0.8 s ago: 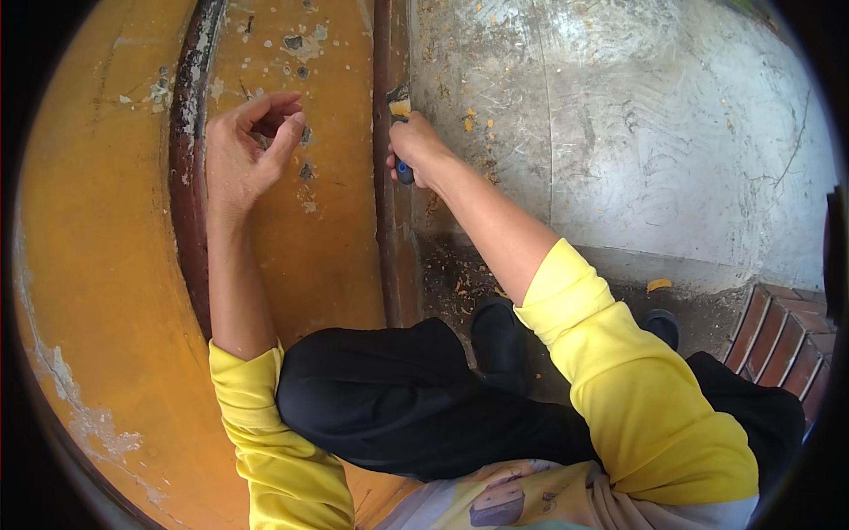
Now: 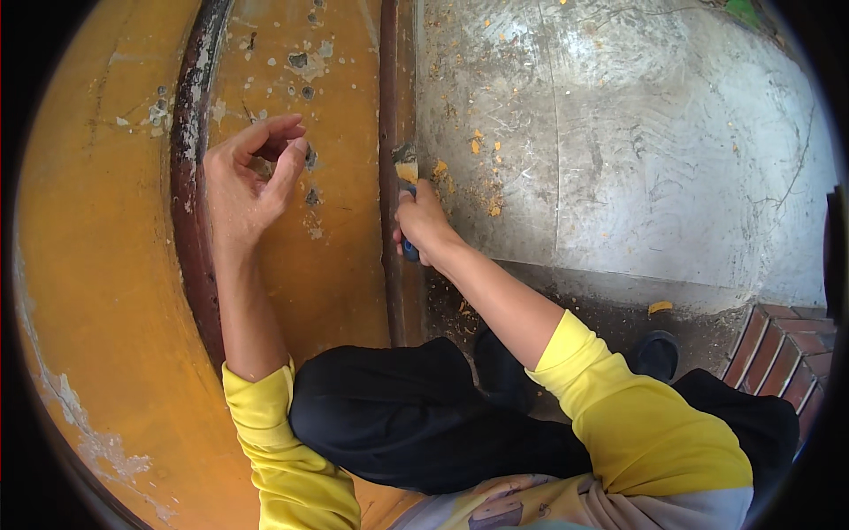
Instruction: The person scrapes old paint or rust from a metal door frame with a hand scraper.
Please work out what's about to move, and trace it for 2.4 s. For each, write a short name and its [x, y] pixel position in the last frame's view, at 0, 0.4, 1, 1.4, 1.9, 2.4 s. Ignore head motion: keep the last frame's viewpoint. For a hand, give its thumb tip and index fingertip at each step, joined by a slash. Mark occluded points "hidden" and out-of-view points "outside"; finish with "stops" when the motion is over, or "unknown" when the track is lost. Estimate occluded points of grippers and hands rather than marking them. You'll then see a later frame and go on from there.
blue-handled brush: [407, 195] [409, 139] [406, 111] [416, 67] [418, 101] [425, 174]
right hand: [400, 184]/[403, 183] [400, 137]/[404, 132] [400, 108]/[403, 106] [405, 73]/[409, 70] [404, 98]/[404, 96] [418, 177]/[411, 172]

